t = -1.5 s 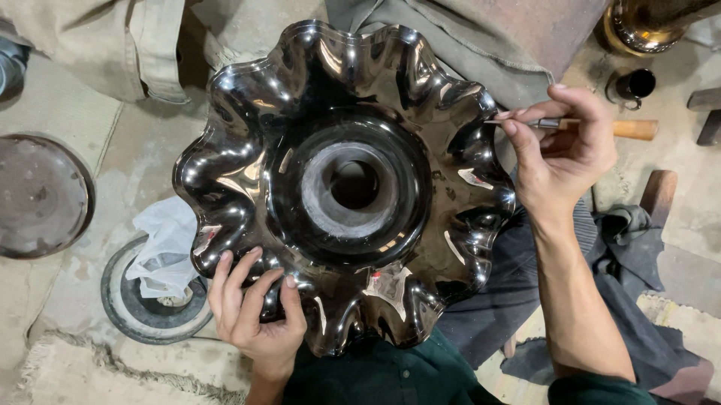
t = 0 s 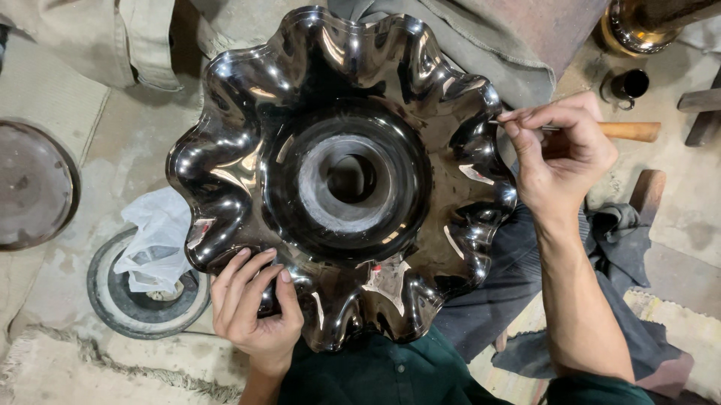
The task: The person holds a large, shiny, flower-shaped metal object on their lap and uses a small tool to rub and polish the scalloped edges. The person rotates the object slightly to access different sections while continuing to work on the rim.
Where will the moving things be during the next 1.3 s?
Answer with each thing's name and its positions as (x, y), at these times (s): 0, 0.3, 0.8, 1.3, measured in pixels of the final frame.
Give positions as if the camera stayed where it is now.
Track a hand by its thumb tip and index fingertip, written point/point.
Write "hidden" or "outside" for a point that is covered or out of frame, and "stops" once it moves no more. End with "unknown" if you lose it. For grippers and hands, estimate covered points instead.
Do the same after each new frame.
left hand: (281, 267)/(280, 264) (281, 269)/(280, 265) (279, 271)/(278, 266) (282, 276)/(285, 293)
right hand: (514, 120)/(526, 127) (509, 127)/(522, 134) (504, 138)/(525, 128) (507, 150)/(522, 122)

